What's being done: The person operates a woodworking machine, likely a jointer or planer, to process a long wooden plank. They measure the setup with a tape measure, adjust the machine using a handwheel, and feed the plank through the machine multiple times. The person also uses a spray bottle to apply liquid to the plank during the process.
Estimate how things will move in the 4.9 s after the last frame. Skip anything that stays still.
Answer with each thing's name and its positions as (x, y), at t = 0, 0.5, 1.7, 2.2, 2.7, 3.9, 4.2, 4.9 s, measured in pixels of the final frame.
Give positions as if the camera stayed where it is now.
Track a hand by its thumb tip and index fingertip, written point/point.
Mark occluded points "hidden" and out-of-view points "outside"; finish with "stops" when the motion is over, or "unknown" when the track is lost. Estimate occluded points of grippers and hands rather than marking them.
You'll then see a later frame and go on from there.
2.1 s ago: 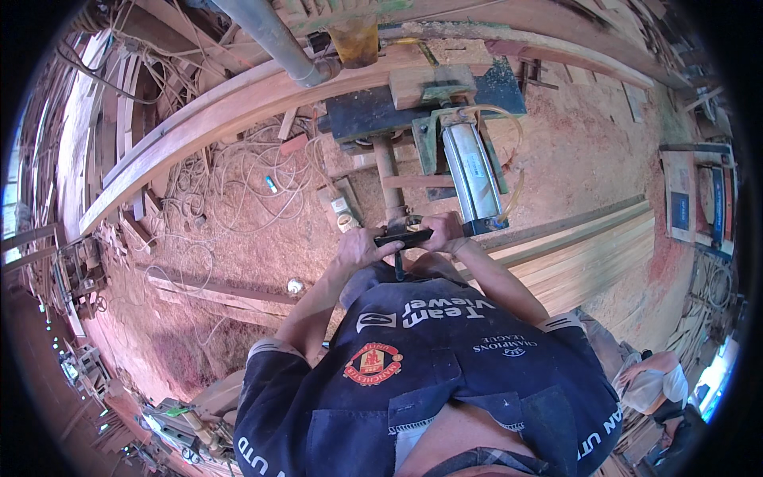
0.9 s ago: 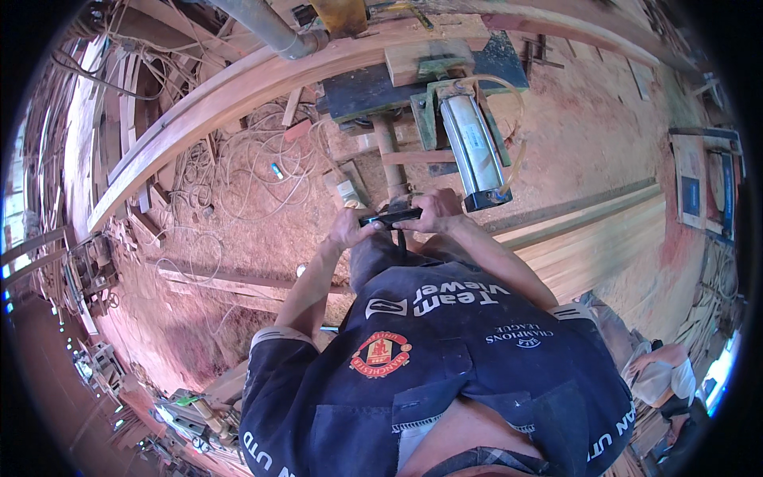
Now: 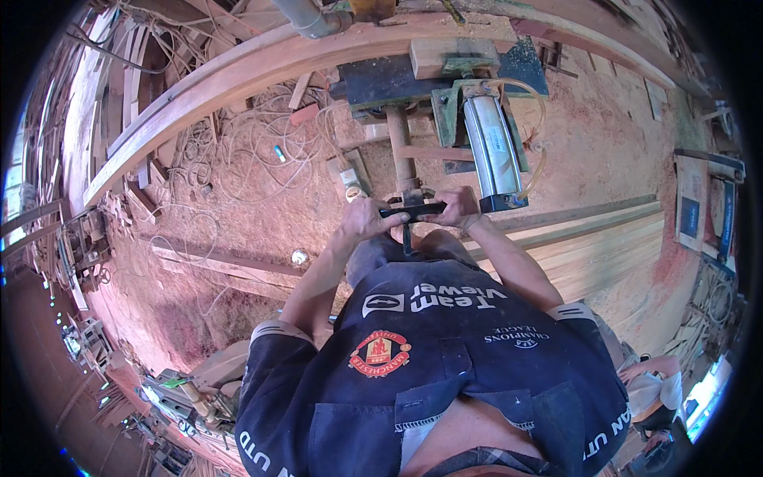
black machine handwheel: (412, 211) (414, 211) (405, 211) (409, 210) (429, 204) (417, 207) (429, 202) (429, 205)
left hand: (406, 221)/(392, 211) (405, 220)/(392, 211) (399, 220)/(387, 209) (402, 219)/(389, 205) (422, 217)/(409, 196) (405, 218)/(400, 201) (417, 219)/(408, 198) (408, 218)/(401, 201)
right hand: (419, 221)/(439, 205) (422, 221)/(442, 205) (413, 219)/(435, 207) (418, 221)/(436, 205) (437, 213)/(451, 202) (427, 217)/(451, 206) (440, 211)/(459, 199) (443, 213)/(458, 204)

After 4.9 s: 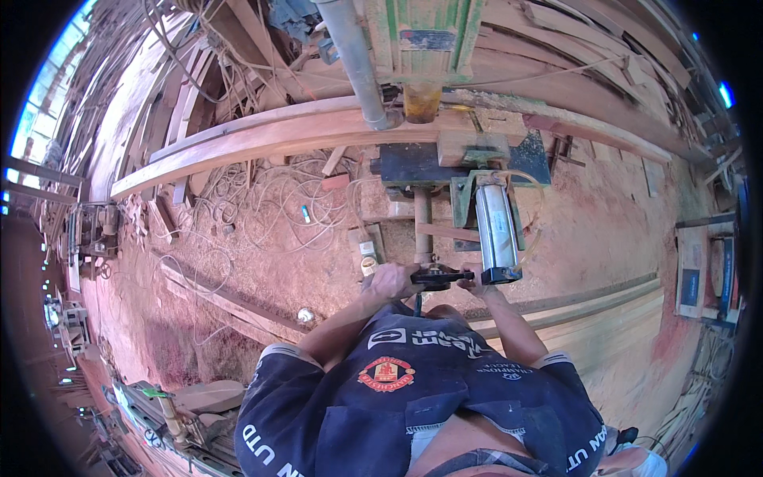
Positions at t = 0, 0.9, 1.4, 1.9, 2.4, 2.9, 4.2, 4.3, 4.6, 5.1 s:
black machine handwheel: (441, 278) (425, 278) (425, 278) (435, 277) (435, 278) (425, 279) (441, 280) (441, 277) (431, 278) (432, 279)
left hand: (422, 286)/(417, 272) (409, 286)/(408, 269) (409, 284)/(407, 271) (418, 285)/(418, 263) (414, 282)/(417, 262) (401, 281)/(406, 263) (433, 289)/(426, 273) (432, 288)/(426, 272) (421, 288)/(416, 271) (416, 287)/(414, 271)
right hand: (453, 286)/(466, 281) (434, 289)/(456, 282) (436, 288)/(453, 278) (446, 288)/(459, 281) (443, 287)/(458, 279) (431, 290)/(445, 274) (448, 287)/(455, 273) (447, 287)/(455, 273) (438, 290)/(453, 268) (440, 292)/(452, 271)

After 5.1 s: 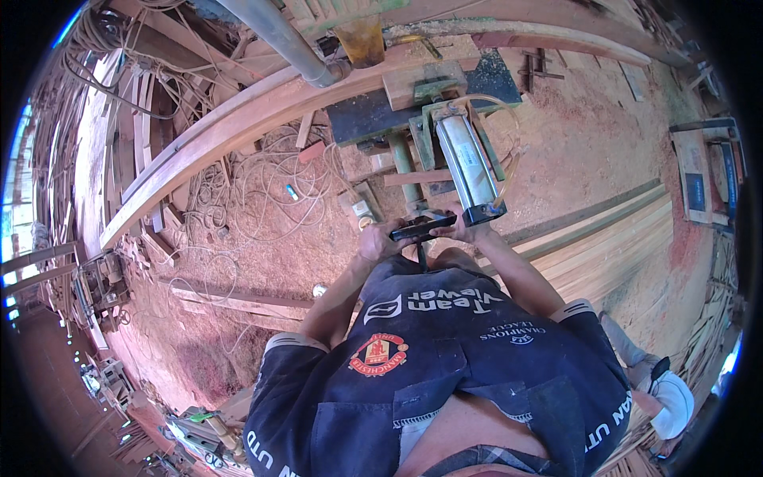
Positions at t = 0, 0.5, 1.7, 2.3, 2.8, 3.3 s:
left hand: (409, 239)/(403, 224) (424, 237)/(416, 222) (411, 238)/(403, 222) (417, 239)/(407, 219) (429, 236)/(414, 223) (430, 235)/(415, 223)
right hand: (432, 240)/(442, 214) (435, 237)/(440, 214) (435, 237)/(452, 214) (436, 237)/(453, 215) (443, 230)/(454, 221) (444, 229)/(454, 218)

